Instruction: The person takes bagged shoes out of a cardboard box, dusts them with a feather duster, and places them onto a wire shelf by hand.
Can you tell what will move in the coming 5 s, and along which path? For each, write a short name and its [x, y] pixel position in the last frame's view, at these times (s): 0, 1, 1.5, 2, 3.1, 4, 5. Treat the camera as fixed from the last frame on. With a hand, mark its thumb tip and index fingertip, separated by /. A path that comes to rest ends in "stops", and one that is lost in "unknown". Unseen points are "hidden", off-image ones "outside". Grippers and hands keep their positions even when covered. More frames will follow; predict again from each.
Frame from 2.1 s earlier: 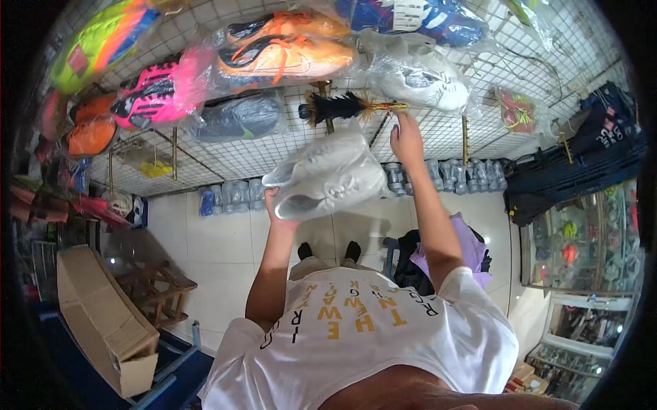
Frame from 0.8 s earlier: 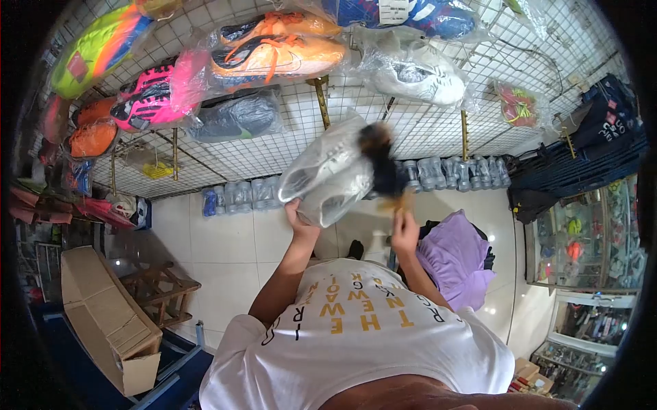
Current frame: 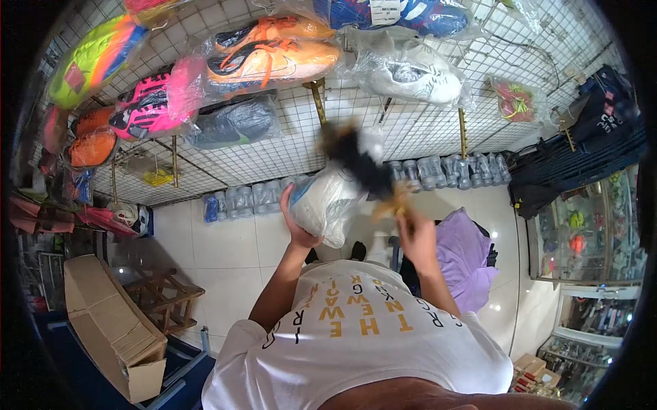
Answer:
bagged white shoes with blue soles: [328, 195] [331, 173] [351, 174] [343, 176] [366, 209] [351, 195] [329, 187]
black feather duster: [368, 172] [410, 178] [346, 238] [420, 164] [434, 156] [429, 159] [370, 180]
left hand: [328, 224]/[288, 186] [279, 197]/[294, 177] [291, 191]/[312, 178] [291, 197]/[304, 181] [325, 230]/[322, 181] [305, 211]/[301, 194] [320, 203]/[300, 193]
right hand: [400, 217]/[405, 220] [399, 230]/[402, 229] [391, 237]/[392, 236] [410, 215]/[409, 219] [416, 200]/[405, 194] [438, 198]/[425, 209] [387, 225]/[391, 226]

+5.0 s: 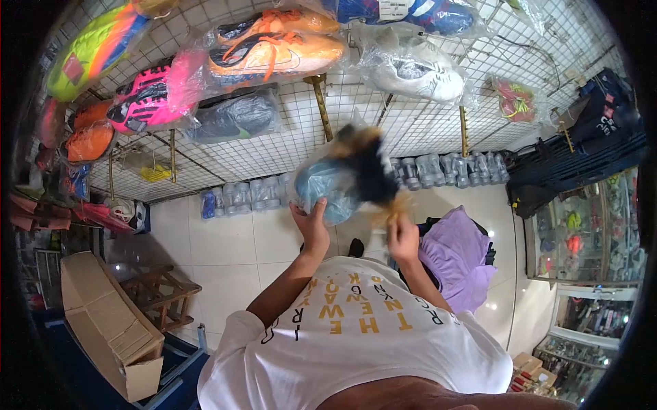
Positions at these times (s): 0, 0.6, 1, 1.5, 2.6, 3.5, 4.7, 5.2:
bagged white shoes with blue soles: [331, 182] [344, 182] [335, 180] [345, 173] [316, 189] [378, 198] [533, 180] [588, 112]
black feather duster: [374, 176] [407, 160] [390, 178] [369, 213] [339, 96] stops
left hand: [322, 199]/[300, 188] [324, 206]/[301, 187] [301, 198]/[302, 186] [298, 196]/[308, 187] [278, 214]/[281, 200] [337, 239]/[327, 175] [487, 193]/[485, 133] [580, 113]/[572, 68]
right hand: [389, 222]/[393, 223] [414, 207]/[418, 212] [405, 224]/[407, 228] [394, 234]/[399, 236] [379, 104]/[375, 94] [445, 172]/[412, 158] [545, 204]/[541, 180] [591, 137]/[587, 120]

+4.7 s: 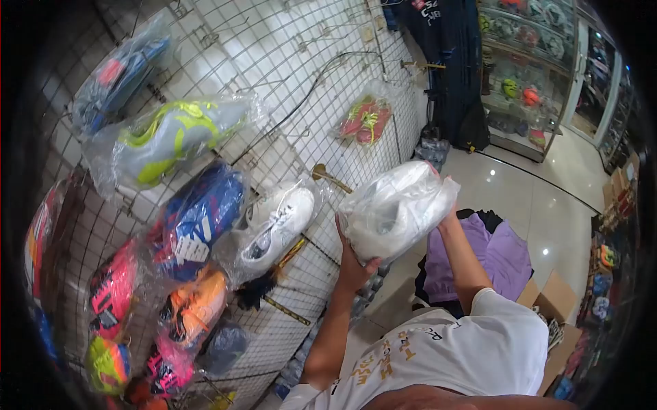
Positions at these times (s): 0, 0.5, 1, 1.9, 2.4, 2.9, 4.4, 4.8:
bagged white shoes with blue soles: [395, 210] [378, 69] [359, 50] [343, 45] [338, 52] [344, 56] [310, 90] [310, 90]
left hand: [382, 258]/[339, 220] [375, 81]/[331, 62] [359, 61]/[321, 47] [335, 51]/[306, 51] [337, 56]/[308, 57] [340, 58]/[312, 65] [292, 368]/[291, 363] [252, 394]/[251, 389]
right hand: [449, 175]/[425, 165] [419, 60]/[401, 55] [395, 37]/[379, 34] [375, 26]/[363, 26] [365, 35]/[359, 37] [376, 44]/[367, 46] [328, 325]/[327, 322] [282, 372]/[275, 366]

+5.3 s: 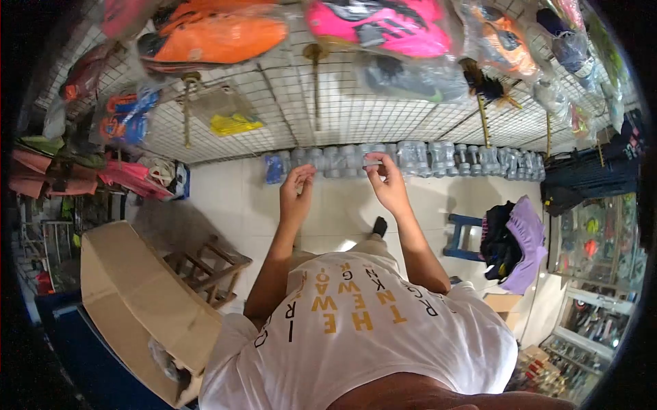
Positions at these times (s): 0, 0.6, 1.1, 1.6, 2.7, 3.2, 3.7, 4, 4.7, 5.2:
bagged coral-pink cleats with gold soles: hidden [146, 333] [146, 333] [171, 309] [107, 315] [86, 252] [250, 203] [293, 205] [434, 183] [484, 178]
left hand: [309, 177]/[308, 167] [147, 240]/[141, 228] [109, 343]/[107, 339] [168, 305]/[166, 314] [122, 335]/[126, 339] [73, 278]/[77, 263] [189, 195]/[209, 191] [233, 175]/[256, 180] [387, 164]/[406, 163] [456, 156]/[470, 151]
right hand: [370, 169]/[369, 158] [187, 217]/[182, 212] [104, 303]/[102, 300] [147, 300]/[146, 290] [92, 307]/[92, 300] [82, 213]/[88, 209] [282, 178]/[283, 181] [337, 195]/[333, 194] [484, 170]/[472, 169] [528, 173]/[514, 170]

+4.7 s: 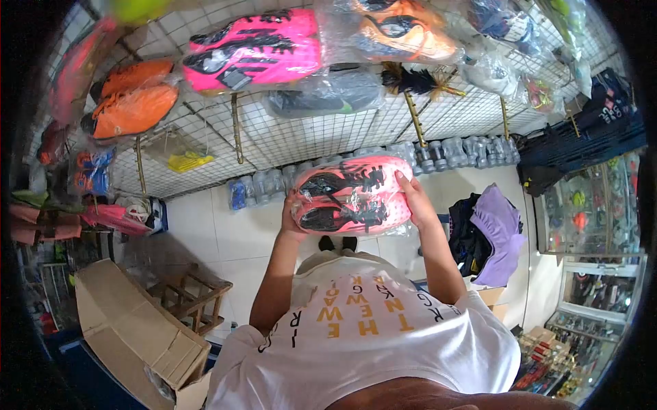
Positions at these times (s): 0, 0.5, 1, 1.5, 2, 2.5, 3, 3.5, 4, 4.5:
black feather duster: [421, 82] [421, 82] [421, 82] [503, 140] [509, 162] [482, 181] [509, 147] [500, 169] [513, 160] [502, 165]
bagged coral-pink cleats with gold soles: [352, 196] [412, 180] [455, 155] [455, 148] [476, 150] [469, 147] [476, 164] [473, 177] [475, 167] [471, 156]
left hand: [288, 189]/[313, 183] [362, 166]/[383, 157] [426, 163]/[435, 147] [428, 158]/[440, 144] [456, 150]/[466, 142] [462, 171]/[453, 153] [483, 185]/[461, 155] [476, 194]/[453, 166] [453, 172]/[457, 156] [450, 163]/[457, 148]
right hand: [399, 174]/[390, 174] [464, 166]/[449, 165] [452, 94]/[452, 87] [504, 169]/[503, 171] [500, 195]/[499, 199] [499, 198]/[501, 201] [516, 181]/[518, 183] [516, 191]/[514, 193] [514, 193]/[513, 197] [500, 200]/[502, 201]

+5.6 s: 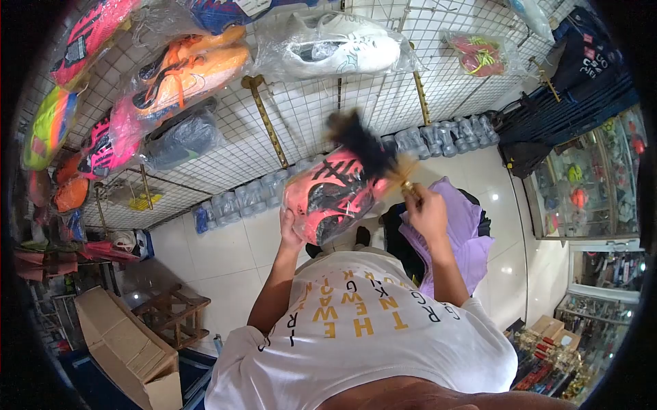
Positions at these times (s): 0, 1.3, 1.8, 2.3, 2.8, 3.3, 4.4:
black feather duster: [372, 152] [419, 122] [397, 149] [406, 140] [388, 194] [406, 162] [357, 198]
bagged coral-pink cleats with gold soles: [334, 193] [354, 198] [349, 194] [345, 189] [346, 165] [339, 173] [326, 207]
left hand: [285, 212]/[299, 189] [303, 198]/[279, 163] [319, 220]/[283, 169] [304, 202]/[301, 185] [298, 182]/[314, 171] [308, 192]/[294, 179] [325, 232]/[306, 201]
right hand: [407, 196]/[413, 195] [406, 170]/[403, 169] [410, 191]/[399, 194] [408, 191]/[407, 193] [402, 223]/[403, 222] [402, 212]/[405, 216] [397, 221]/[402, 225]

